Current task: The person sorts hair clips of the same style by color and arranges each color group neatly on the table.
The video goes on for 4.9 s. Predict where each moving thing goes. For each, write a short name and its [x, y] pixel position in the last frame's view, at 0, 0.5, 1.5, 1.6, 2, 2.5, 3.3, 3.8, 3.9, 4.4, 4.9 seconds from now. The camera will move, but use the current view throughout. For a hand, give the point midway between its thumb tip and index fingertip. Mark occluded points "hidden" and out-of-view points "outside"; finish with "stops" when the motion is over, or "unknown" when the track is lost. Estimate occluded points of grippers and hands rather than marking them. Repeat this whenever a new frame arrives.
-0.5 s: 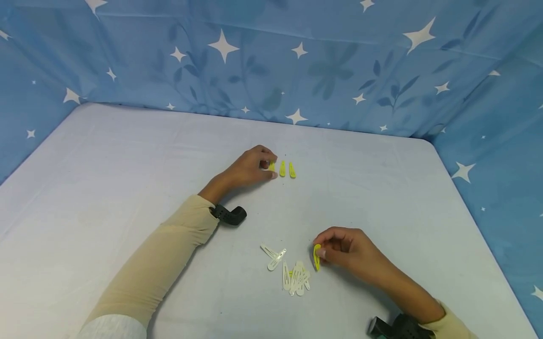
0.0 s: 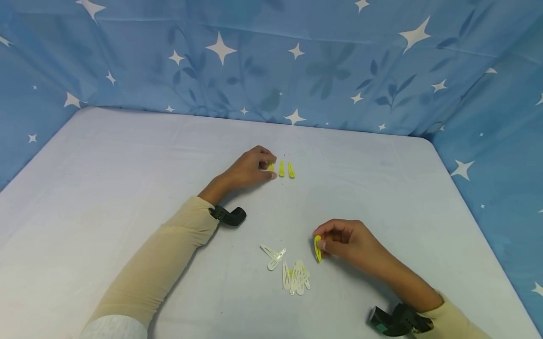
yellow hair clip: [317, 249] [321, 225] [322, 195] [324, 192] [323, 190] [319, 184] [309, 170] [302, 168] stops
right hand: [321, 243] [325, 220] [326, 190] [327, 187] [327, 185] [324, 179] [313, 165] [306, 164] stops

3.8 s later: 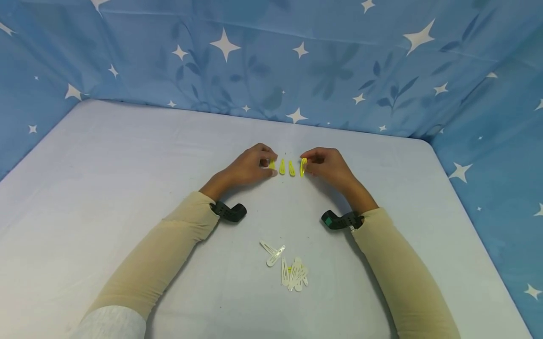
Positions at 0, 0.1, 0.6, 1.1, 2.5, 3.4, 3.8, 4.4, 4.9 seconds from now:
right hand: [307, 163] [307, 162] [307, 162] [308, 160] [319, 188] [310, 220] [310, 236] [312, 258] [307, 271]

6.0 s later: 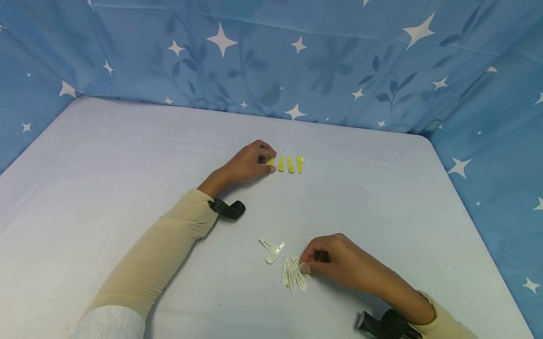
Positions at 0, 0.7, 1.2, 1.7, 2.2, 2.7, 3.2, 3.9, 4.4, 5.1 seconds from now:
yellow hair clip: [296, 268] [304, 262] [310, 256] [311, 234] [315, 218] [316, 204] [315, 197] [309, 177] [309, 168] [307, 167]
right hand: [306, 270] [310, 262] [313, 257] [319, 237] [317, 218] [318, 202] [319, 194] [315, 173] [314, 163] [312, 162]

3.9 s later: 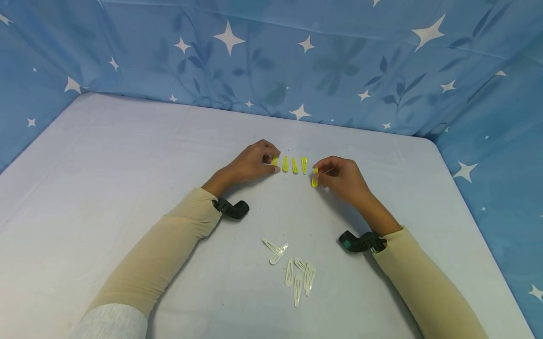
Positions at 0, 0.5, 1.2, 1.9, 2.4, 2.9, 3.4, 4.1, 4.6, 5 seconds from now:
yellow hair clip: [315, 178] [314, 169] stops
left hand: [283, 161] [283, 161] [283, 161] [283, 159] [284, 159] [286, 158] [281, 181] [272, 226] [270, 241] [273, 246]
right hand: [320, 174] [319, 164] [317, 162] [318, 158] [322, 158] [328, 167] [321, 196] [297, 235] [291, 246] [284, 252]

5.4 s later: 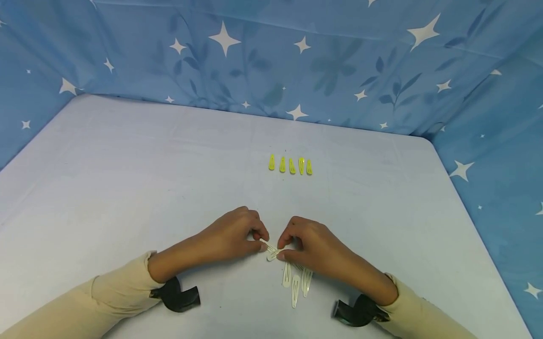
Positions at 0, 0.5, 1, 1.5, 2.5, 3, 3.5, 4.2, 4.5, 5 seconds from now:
white hair clip: [269, 246] [275, 240] [264, 230] [266, 219] [267, 189] [268, 183] stops
white hair clip: [275, 253] [279, 244] [283, 232] [291, 223] [287, 197] [284, 189] stops
left hand: [269, 247] [275, 238] [275, 222] [274, 213] [275, 184] [277, 178] stops
right hand: [283, 254] [285, 247] [287, 234] [292, 222] [291, 195] [287, 186] [286, 179] stops

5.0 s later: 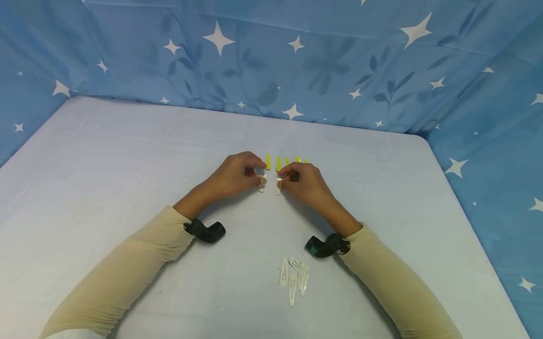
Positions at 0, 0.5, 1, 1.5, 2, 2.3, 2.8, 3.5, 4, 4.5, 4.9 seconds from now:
right hand: [284, 180] [286, 180] [287, 181] [286, 182] [290, 196] [288, 209] [287, 234] [293, 256] [292, 263] [294, 266] [294, 261]

